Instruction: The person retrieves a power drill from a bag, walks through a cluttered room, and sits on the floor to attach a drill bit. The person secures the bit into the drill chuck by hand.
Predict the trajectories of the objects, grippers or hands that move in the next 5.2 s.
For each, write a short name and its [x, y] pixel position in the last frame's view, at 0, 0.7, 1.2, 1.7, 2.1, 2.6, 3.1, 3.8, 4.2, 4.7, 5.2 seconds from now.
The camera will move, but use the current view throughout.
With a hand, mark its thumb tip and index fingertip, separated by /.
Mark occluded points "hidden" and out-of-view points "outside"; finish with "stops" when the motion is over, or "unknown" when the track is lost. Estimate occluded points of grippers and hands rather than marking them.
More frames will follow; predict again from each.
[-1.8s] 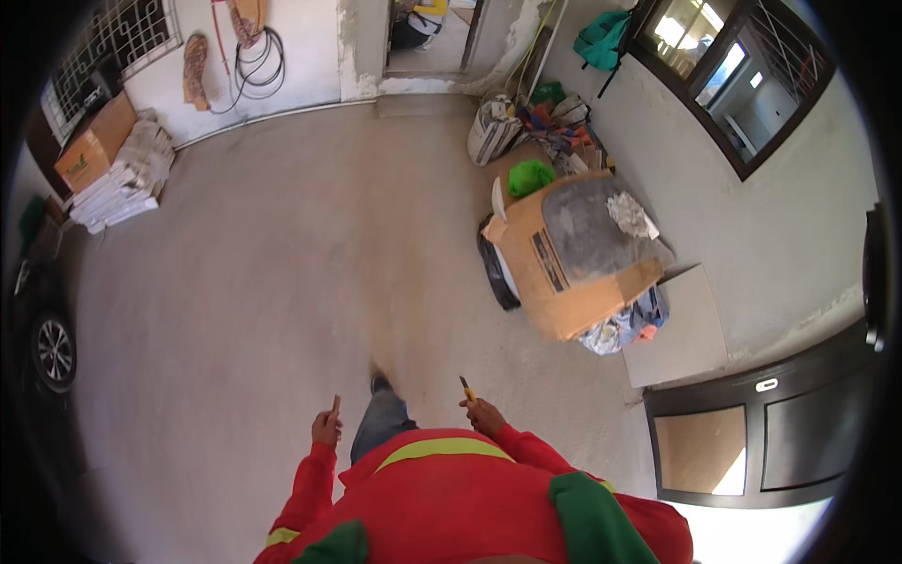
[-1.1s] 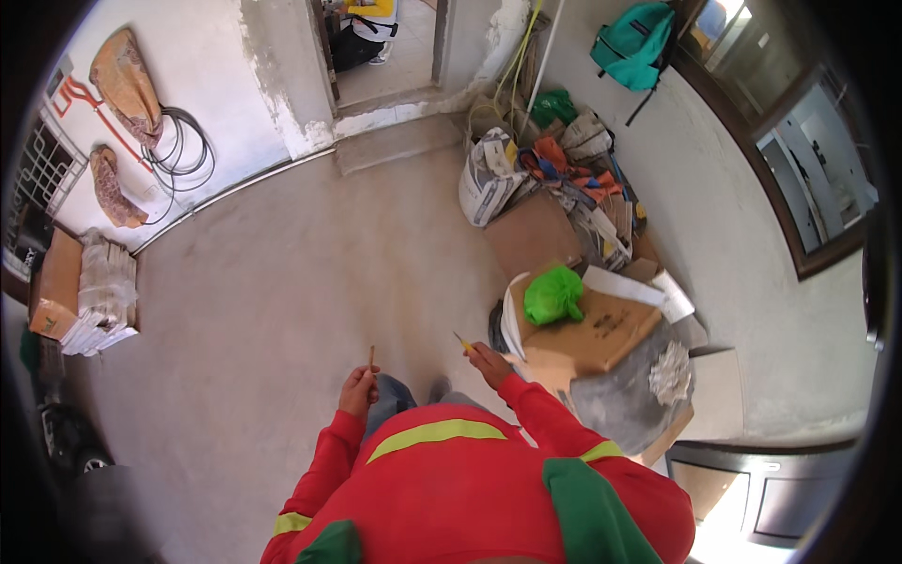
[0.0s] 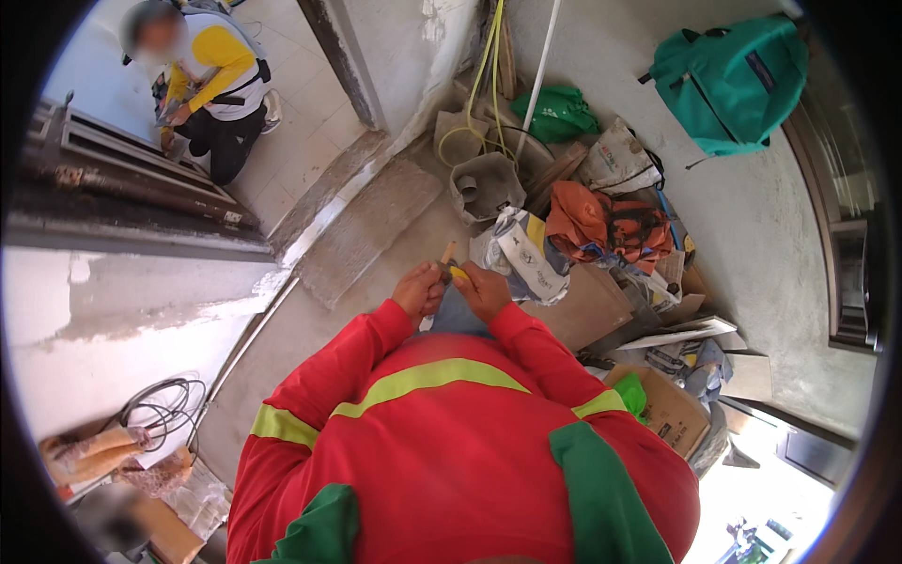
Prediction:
small wooden stick: [445, 257] [454, 154] [460, 132] [471, 148] [466, 146] [474, 149] [473, 137] [477, 144] stops
yellow utility knife: [457, 272] [461, 170] [471, 155] [481, 162] [527, 196] [483, 163] [513, 183] [481, 160] [473, 172] [479, 166] [507, 169]
left hand: [437, 267]/[440, 275] [445, 158]/[445, 161] [452, 137]/[454, 142] [462, 151]/[463, 156] [460, 150]/[460, 156] [467, 151]/[464, 158] [463, 136]/[470, 148] [468, 150]/[465, 151] [467, 151]/[467, 156] stops
right hand: [456, 280]/[464, 277] [457, 171]/[467, 178] [471, 155]/[477, 164] [478, 163]/[488, 170] [518, 193]/[523, 202] [482, 163]/[490, 170] [513, 187]/[515, 192] [476, 163]/[487, 165] [482, 178]/[491, 177] [479, 170]/[488, 175] [503, 171]/[510, 180]

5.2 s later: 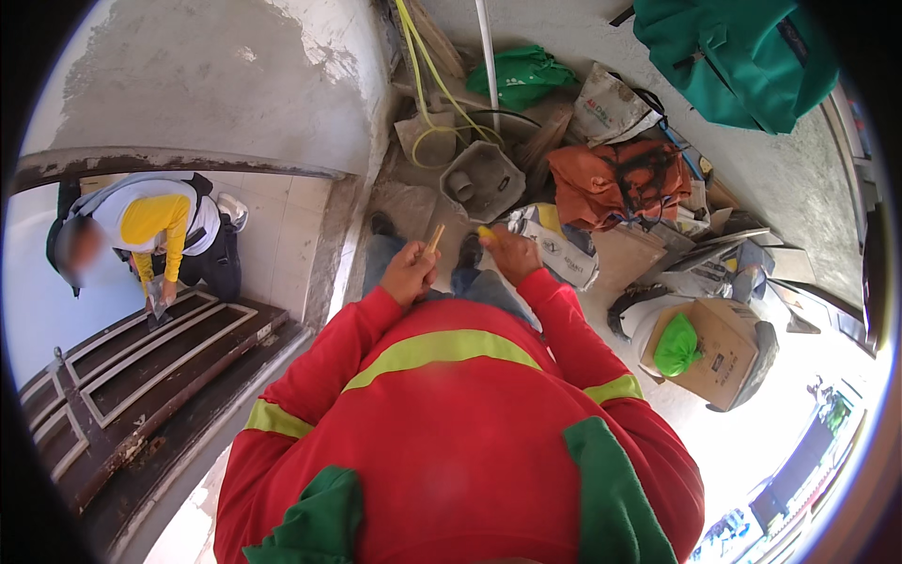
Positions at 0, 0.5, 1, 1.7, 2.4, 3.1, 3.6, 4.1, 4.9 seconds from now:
yellow utility knife: [483, 233] [508, 225] [451, 252] [503, 238] [501, 227] [482, 221] [447, 253] [463, 242] [506, 223]
left hand: [435, 254]/[439, 258] [436, 258]/[439, 264] [431, 255]/[435, 261] [427, 261]/[432, 270] [420, 253]/[435, 260] [428, 261]/[435, 269] [423, 255]/[430, 265] [424, 250]/[428, 258] [419, 264]/[420, 271]
right hand: [480, 241]/[492, 240] [499, 233]/[508, 232] [449, 263]/[464, 256] [501, 245]/[510, 245] [500, 236]/[508, 236] [476, 241]/[486, 233] [445, 261]/[456, 255] [463, 249]/[474, 244] [495, 240]/[503, 235]

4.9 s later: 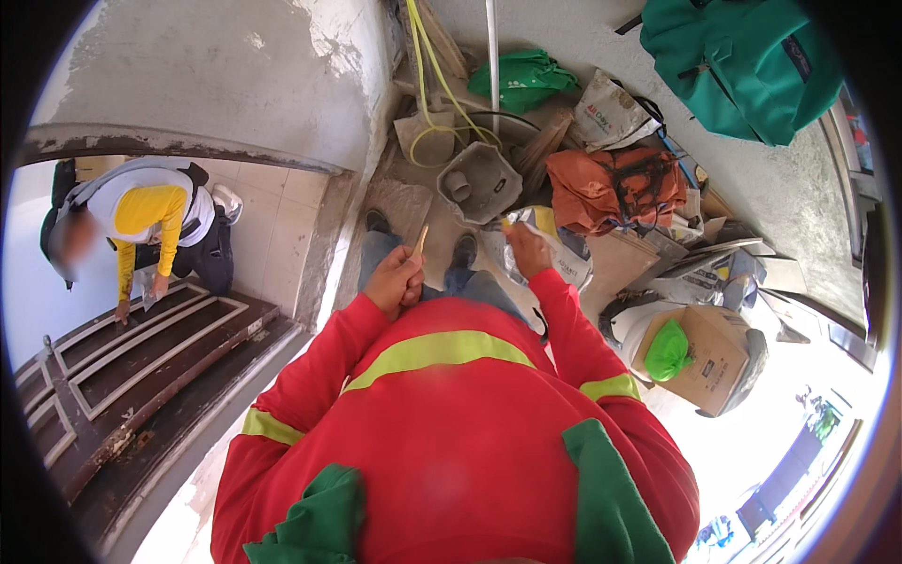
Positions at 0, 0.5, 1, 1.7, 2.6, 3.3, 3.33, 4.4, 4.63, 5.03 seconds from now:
small wooden stick: [420, 243] [428, 246] [427, 254] [445, 240] [432, 230] [429, 239] [429, 241] [438, 253] [436, 233] [431, 241]
yellow utility knife: [506, 224] [480, 225] [500, 213] [474, 206] [447, 251] [445, 260] [446, 263] [518, 221] [444, 255] [452, 246]
left hand: [420, 261]/[420, 268] [428, 261]/[426, 266] [425, 265]/[424, 269] [433, 254]/[442, 263] [425, 252]/[427, 261] [422, 260]/[423, 270] [423, 264]/[424, 274] [424, 265]/[429, 279] [424, 254]/[427, 265] [427, 263]/[428, 277]
right hand: [495, 240]/[502, 235] [473, 234]/[484, 237] [487, 229]/[495, 226] [463, 215]/[458, 222] [447, 260]/[461, 254] [447, 265]/[455, 261] [449, 265]/[457, 261] [511, 228]/[516, 231] [451, 259]/[463, 255] [465, 242]/[476, 239]

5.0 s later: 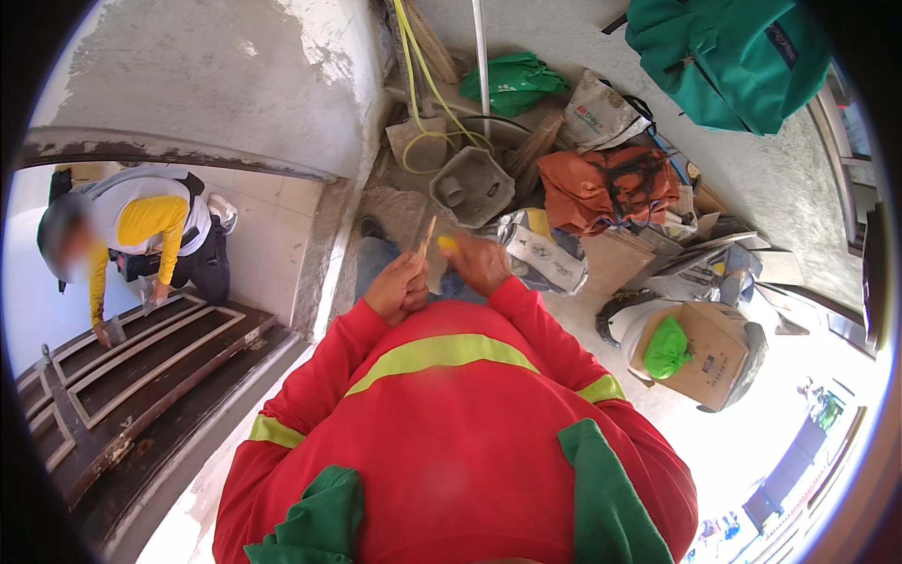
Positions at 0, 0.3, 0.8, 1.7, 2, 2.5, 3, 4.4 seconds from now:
yellow utility knife: [447, 244] [449, 244] [492, 213] [441, 247] [435, 252] [495, 219] [431, 257] [429, 247]
right hand: [460, 239]/[470, 237] [451, 249]/[460, 244] [491, 231]/[498, 232] [443, 252]/[447, 249] [433, 262]/[447, 255] [486, 239]/[489, 234] [431, 268]/[442, 260] [430, 257]/[444, 249]

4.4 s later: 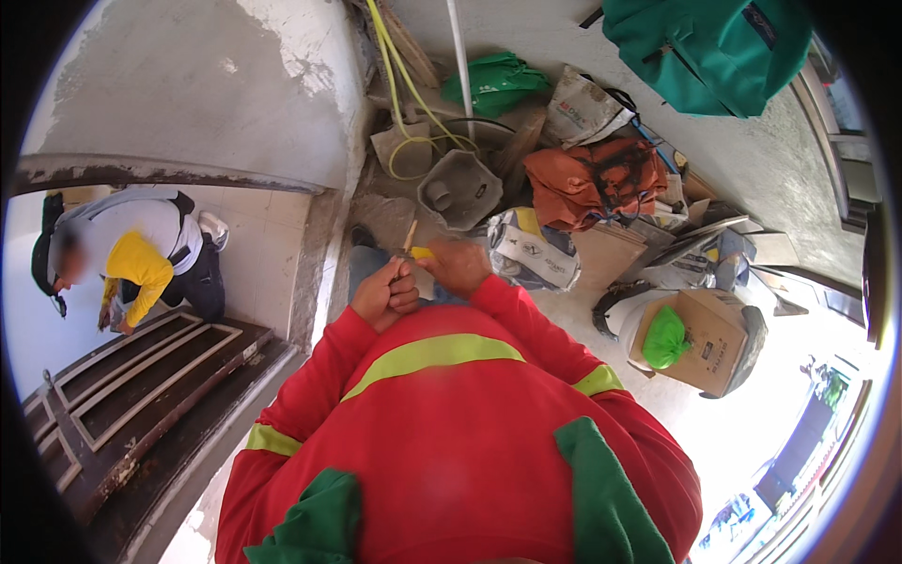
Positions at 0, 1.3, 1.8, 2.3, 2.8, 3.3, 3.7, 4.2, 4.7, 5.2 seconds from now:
small wooden stick: [409, 240] [399, 237] [411, 240] [394, 247] [408, 240] [403, 232] [406, 242] [406, 242] [408, 252] [406, 259]
yellow utility knife: [419, 252] [481, 226] [422, 253] [478, 231] [426, 252] [420, 253] [423, 253] [421, 256] [443, 245] [496, 214]
left hand: [397, 256]/[400, 275] [392, 260]/[395, 277] [401, 262]/[406, 272] [388, 265]/[397, 278] [399, 261]/[405, 276] [393, 256]/[398, 272] [395, 264]/[397, 283] [395, 265]/[396, 284] [396, 268]/[396, 288] [396, 275]/[397, 294]
right hand: [420, 263]/[433, 254] [475, 239]/[479, 232] [420, 265]/[437, 256] [476, 244]/[479, 242] [423, 262]/[437, 255] [423, 260]/[432, 251] [427, 258]/[439, 249] [420, 268]/[436, 259] [444, 253]/[457, 250] [484, 225]/[488, 225]

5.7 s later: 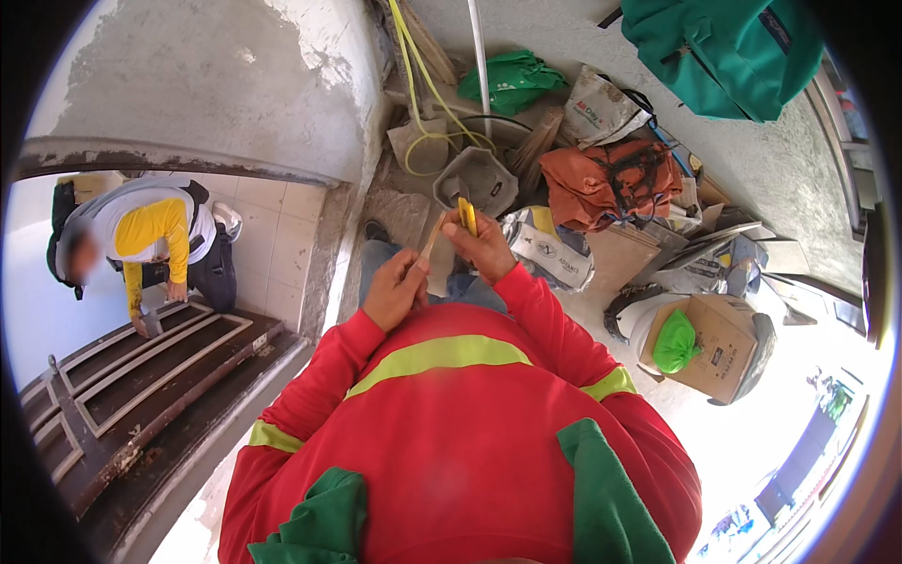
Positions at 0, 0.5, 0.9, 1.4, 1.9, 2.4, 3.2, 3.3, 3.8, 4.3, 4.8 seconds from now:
small wooden stick: [431, 238] [432, 231] [431, 229] [431, 236] [429, 253] [424, 218] [444, 237] [440, 242] [428, 249] [432, 241] [432, 239]
yellow utility knife: [467, 214] [455, 217] [443, 244] [444, 249] [478, 234] [478, 238] [458, 251] [456, 253] [483, 242] [446, 257] [446, 257]
left hand: [424, 262]/[426, 274] [418, 248]/[431, 261] [418, 250]/[423, 263] [422, 262]/[421, 271] [428, 259]/[424, 253] [434, 232]/[440, 230] [433, 253]/[440, 269] [431, 257]/[438, 273] [421, 262]/[428, 274] stops
right hand: [447, 229]/[446, 227] [447, 233]/[450, 232] [443, 255]/[456, 247] [452, 249]/[463, 243] [460, 247]/[462, 240] [464, 246]/[465, 242] [456, 261]/[467, 252] [455, 263]/[466, 255] [487, 255]/[492, 247] [445, 264]/[457, 256] [454, 259]/[464, 254]

